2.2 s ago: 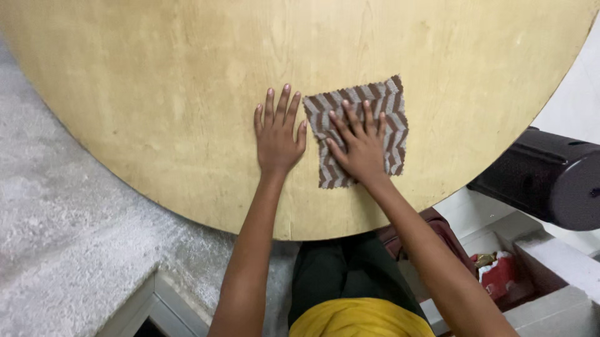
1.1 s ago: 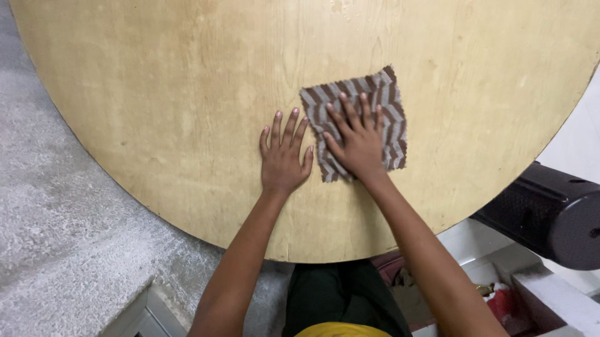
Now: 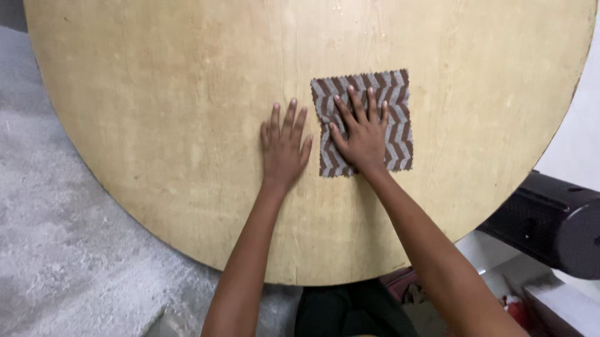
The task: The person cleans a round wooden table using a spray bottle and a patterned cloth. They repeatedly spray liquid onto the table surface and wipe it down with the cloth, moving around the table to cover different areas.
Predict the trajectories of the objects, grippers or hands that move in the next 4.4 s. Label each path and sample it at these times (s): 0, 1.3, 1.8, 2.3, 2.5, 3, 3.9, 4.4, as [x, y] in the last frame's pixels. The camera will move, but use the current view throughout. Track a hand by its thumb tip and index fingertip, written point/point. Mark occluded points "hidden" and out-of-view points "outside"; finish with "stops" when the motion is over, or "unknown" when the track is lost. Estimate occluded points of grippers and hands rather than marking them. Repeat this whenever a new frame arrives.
brown and grey chevron cloth: [364, 123] [358, 84] [367, 72] [369, 56] [354, 41] [357, 37] stops
left hand: [310, 138]/[303, 107] [305, 105]/[301, 72] [305, 106]/[301, 73] [305, 106]/[300, 74] [305, 101]/[300, 68] [306, 103]/[300, 71] [307, 106]/[301, 73] [296, 67]/[285, 42]
right hand: [332, 124]/[337, 96] [319, 88]/[328, 54] [331, 74]/[340, 43] [337, 62]/[343, 30] [318, 48]/[322, 13] [323, 44]/[326, 11] stops

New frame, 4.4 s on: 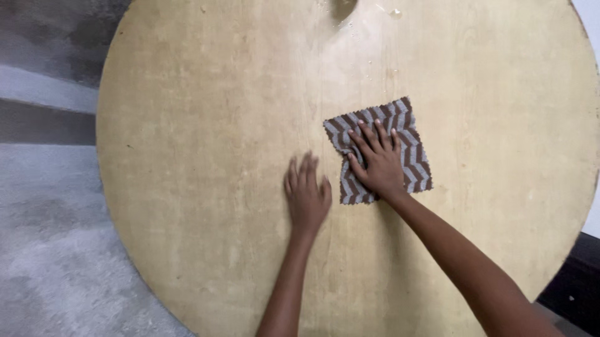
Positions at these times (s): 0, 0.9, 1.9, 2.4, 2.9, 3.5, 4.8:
brown and grey chevron cloth: [381, 152] [378, 151] [385, 106] [377, 107] [366, 90] stops
left hand: [324, 178]/[313, 158] [323, 133]/[310, 107] stops
right hand: [350, 155]/[351, 130] [348, 155]/[350, 130] [356, 110]/[357, 85] [350, 116]/[348, 91] [337, 104]/[333, 78] [338, 104]/[333, 77] [342, 98]/[341, 72]

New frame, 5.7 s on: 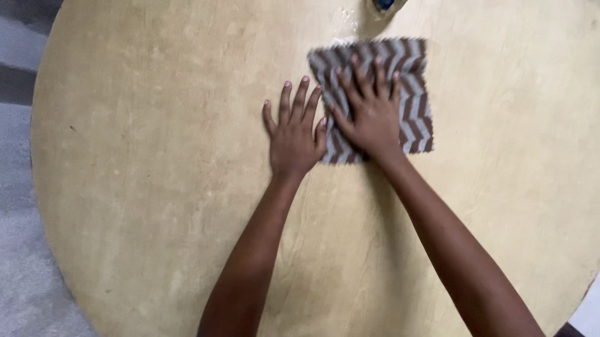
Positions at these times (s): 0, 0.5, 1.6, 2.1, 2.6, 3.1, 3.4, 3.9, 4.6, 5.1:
brown and grey chevron cloth: [373, 101] [386, 86] [402, 135] [386, 103] [387, 99] [388, 102] [387, 100] [387, 101] [385, 101] [382, 99]
right hand: [332, 106]/[339, 68] [343, 87]/[351, 53] [367, 138]/[373, 106] [346, 107]/[351, 74] [351, 100]/[355, 69] [353, 100]/[357, 70] [351, 98]/[356, 67] [351, 101]/[356, 68] [350, 100]/[354, 68] [346, 105]/[351, 70]

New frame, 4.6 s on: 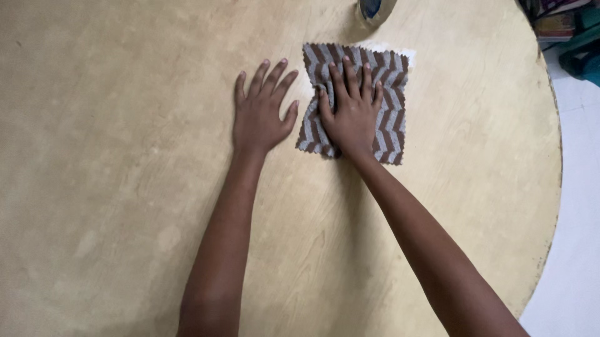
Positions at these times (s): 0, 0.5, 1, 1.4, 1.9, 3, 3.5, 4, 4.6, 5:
brown and grey chevron cloth: [355, 103] [352, 99] [409, 88] [410, 77] [407, 79] [468, 42] [458, 17] outside outside outside
left hand: [294, 102]/[293, 69] [295, 101]/[294, 67] [293, 103]/[291, 69] [295, 101]/[292, 67] [290, 107]/[288, 72] [358, 88]/[332, 67] [357, 89]/[331, 69] [357, 86]/[331, 66] stops
right hand: [323, 94]/[333, 64] [319, 97]/[329, 64] [383, 98]/[383, 66] [379, 83]/[380, 52] [377, 84]/[379, 54] [441, 70]/[429, 44] [431, 48]/[416, 22] [415, 20]/outside [425, 4]/outside [424, 7]/outside

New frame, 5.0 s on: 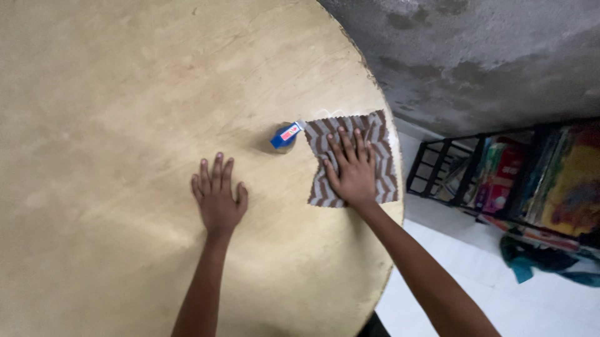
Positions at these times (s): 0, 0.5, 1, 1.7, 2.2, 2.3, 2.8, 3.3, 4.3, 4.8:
brown and grey chevron cloth: [352, 160] [357, 173] [352, 163] [357, 163] [364, 166] [362, 167] [355, 154] [339, 135] [346, 135] [346, 135]
spray bottle with blue top: [285, 138] [285, 138] [285, 138] [285, 138] [285, 138] [285, 138] [290, 151] [300, 207] [333, 190] [315, 185]
left hand: [241, 182]/[230, 157] [302, 223]/[279, 206] [325, 266]/[309, 250] [366, 224]/[352, 218] [322, 175]/[283, 170] [314, 160]/[270, 158] [304, 153]/[282, 161] [310, 201]/[296, 213] [355, 204]/[318, 208] [350, 214]/[310, 224]
right hand: [326, 161]/[331, 135] [330, 185]/[331, 155] [382, 200]/[384, 172] [404, 173]/[389, 153] [358, 167]/[342, 144] [351, 169]/[333, 150] [357, 135]/[333, 138] [341, 137]/[315, 136] [322, 200]/[309, 190] [292, 192]/[304, 188]

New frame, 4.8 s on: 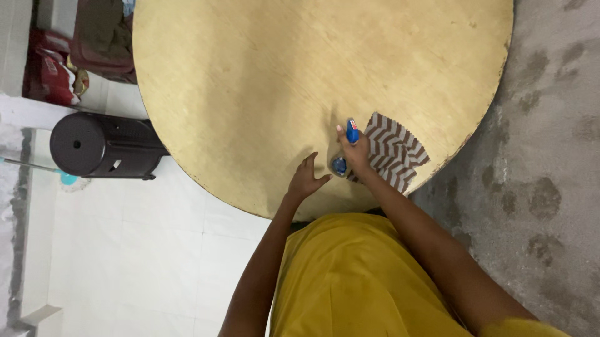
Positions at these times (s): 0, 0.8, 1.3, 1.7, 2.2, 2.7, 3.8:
spray bottle with blue top: [347, 145] [329, 148] [320, 148] [326, 153] [330, 159] [324, 160] [277, 141]
left hand: [331, 177]/[315, 153] [345, 138]/[334, 134] [333, 139]/[327, 137] [341, 138]/[329, 154] [347, 148]/[332, 163] [341, 146]/[327, 160] [291, 130]/[279, 120]
right hand: [339, 129]/[342, 139] [361, 154]/[363, 146] [369, 172]/[372, 153] [374, 175]/[374, 159] [378, 177]/[379, 163] [377, 179]/[378, 164] [376, 189]/[369, 172]

